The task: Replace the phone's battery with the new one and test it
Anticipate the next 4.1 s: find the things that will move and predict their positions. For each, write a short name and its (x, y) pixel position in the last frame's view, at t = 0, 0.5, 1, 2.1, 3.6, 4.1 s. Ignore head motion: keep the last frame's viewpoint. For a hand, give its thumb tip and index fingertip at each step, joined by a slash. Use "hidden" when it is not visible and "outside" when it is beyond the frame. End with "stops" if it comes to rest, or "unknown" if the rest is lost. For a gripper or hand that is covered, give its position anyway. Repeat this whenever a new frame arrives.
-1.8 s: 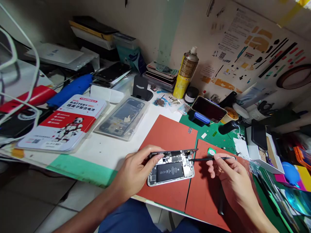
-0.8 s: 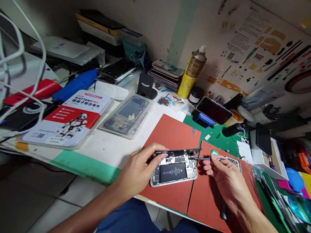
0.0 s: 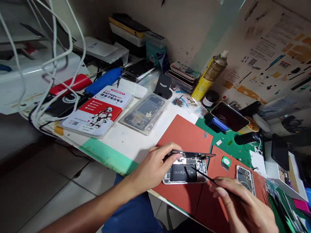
thin black spudger: (213, 181) (208, 176) (206, 176) (204, 168) (199, 172) (189, 171)
right hand: (219, 189)/(216, 184) (206, 179)/(199, 176) (205, 180)/(195, 178) (206, 168)/(206, 166) (206, 179)/(198, 176) (207, 193)/(188, 181)

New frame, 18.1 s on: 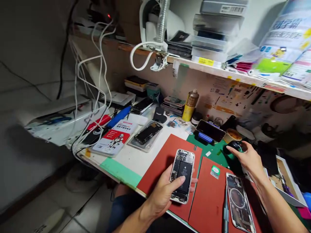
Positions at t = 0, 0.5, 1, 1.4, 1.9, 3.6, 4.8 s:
black squeeze bottle with tube nozzle: (235, 147) (245, 153) (229, 166) (214, 179) (212, 179) hidden hidden
left hand: (187, 176)/(187, 165) (173, 165)/(185, 164) (176, 166)/(190, 167) (176, 166)/(191, 170) (178, 167)/(191, 169) (176, 165)/(189, 164) (176, 165)/(190, 165)
right hand: (228, 145)/(240, 142) (235, 147)/(241, 144) unknown

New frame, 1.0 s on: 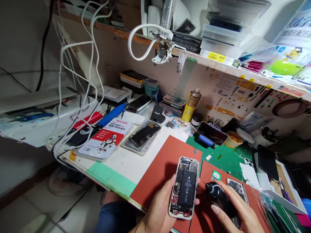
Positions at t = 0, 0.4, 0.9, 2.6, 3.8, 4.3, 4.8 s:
black squeeze bottle with tube nozzle: (235, 174) (220, 190) (219, 191) hidden hidden hidden hidden

